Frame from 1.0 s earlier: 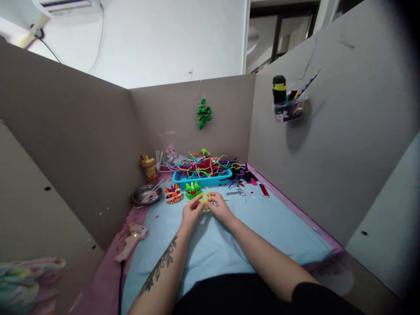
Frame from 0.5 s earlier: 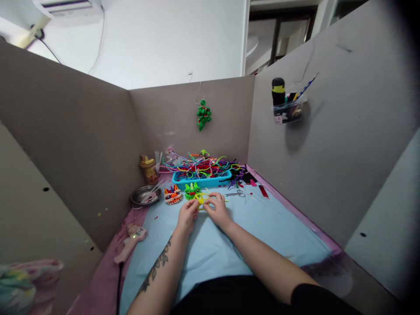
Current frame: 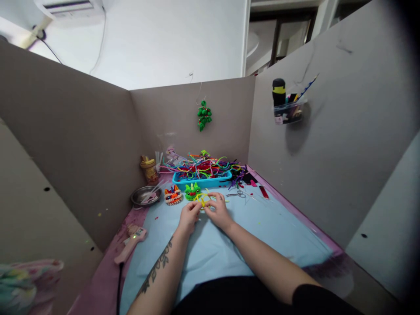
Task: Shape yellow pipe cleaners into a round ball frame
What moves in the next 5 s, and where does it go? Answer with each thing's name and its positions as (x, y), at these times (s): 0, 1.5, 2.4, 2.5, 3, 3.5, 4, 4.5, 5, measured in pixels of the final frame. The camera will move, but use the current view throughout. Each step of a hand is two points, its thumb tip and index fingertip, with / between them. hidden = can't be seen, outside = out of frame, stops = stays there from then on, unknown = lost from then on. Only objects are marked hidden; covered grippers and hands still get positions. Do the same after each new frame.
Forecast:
left hand: (203, 203)/(201, 207) (205, 205)/(204, 208) (205, 205)/(200, 199) (203, 204)/(199, 200) (206, 206)/(200, 199) (205, 206)/(198, 202) stops
right hand: (207, 207)/(205, 208) (209, 202)/(207, 201) (210, 201)/(209, 202) (210, 201)/(209, 202) (209, 203)/(207, 205) (212, 202)/(206, 198) (215, 203)/(207, 201) (209, 204)/(205, 202) (207, 204)/(204, 206)

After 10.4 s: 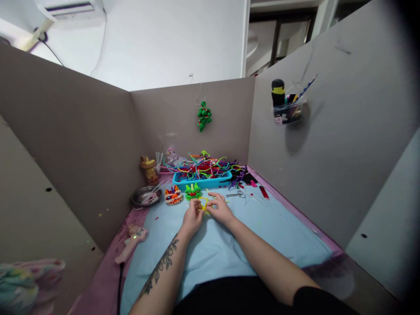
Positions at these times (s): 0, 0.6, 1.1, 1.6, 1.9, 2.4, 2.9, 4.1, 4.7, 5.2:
left hand: (204, 211)/(201, 203) (202, 206)/(195, 197) (203, 206)/(196, 199) (201, 207)/(197, 200) (203, 207)/(197, 200) (202, 207)/(197, 200) (203, 207)/(197, 200) (201, 204)/(194, 197) (200, 203)/(192, 196) (197, 203)/(192, 201)

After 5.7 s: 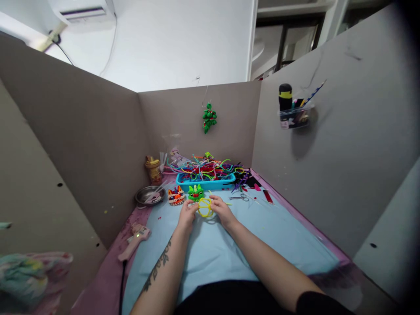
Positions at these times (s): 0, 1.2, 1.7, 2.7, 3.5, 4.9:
yellow pipe cleaner ball frame: (205, 207) (210, 200) (206, 201) (199, 200) (199, 201) (208, 207)
single yellow pipe cleaner: (229, 205) hidden hidden (216, 203) (223, 209) hidden
left hand: (199, 202)/(194, 203) (202, 203)/(199, 200) (205, 206)/(199, 197) (198, 202)/(193, 199) (196, 200)/(192, 199) (206, 209)/(207, 205)
right hand: (209, 204)/(210, 209) (213, 201)/(214, 205) (213, 203)/(216, 202) (226, 202)/(222, 199) (216, 210)/(214, 209) (215, 207)/(212, 209)

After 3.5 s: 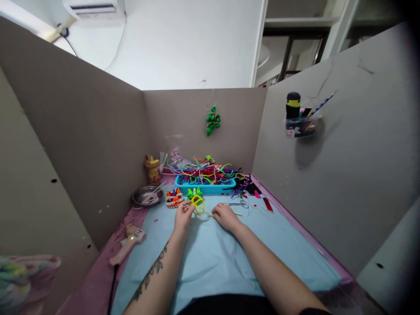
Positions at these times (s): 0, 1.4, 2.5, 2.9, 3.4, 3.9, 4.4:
yellow pipe cleaner ball frame: (198, 206) (207, 212) stops
left hand: (196, 204)/(191, 203) (205, 215)/(206, 209) (207, 214)/(203, 211) (206, 211)/(200, 208) stops

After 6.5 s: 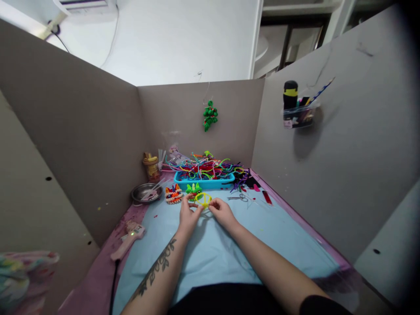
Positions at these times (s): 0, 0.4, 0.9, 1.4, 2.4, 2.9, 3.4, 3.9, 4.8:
single yellow pipe cleaner: hidden hidden hidden (216, 218) (217, 230) (215, 231) (217, 231) (219, 228) (216, 227)
left hand: (203, 207)/(194, 196) (205, 205)/(194, 193) (205, 205)/(194, 195) (206, 205)/(195, 196) (201, 204)/(193, 197) (201, 203)/(192, 198) (202, 203)/(192, 198) (202, 204)/(194, 198) (202, 203)/(201, 208)
right hand: (210, 207)/(210, 207) (209, 206)/(209, 207) (208, 202)/(214, 209) (208, 202)/(208, 209) (205, 205)/(204, 208) (203, 205)/(203, 209) (204, 206)/(203, 212) (208, 206)/(207, 210) (206, 208)/(208, 213)

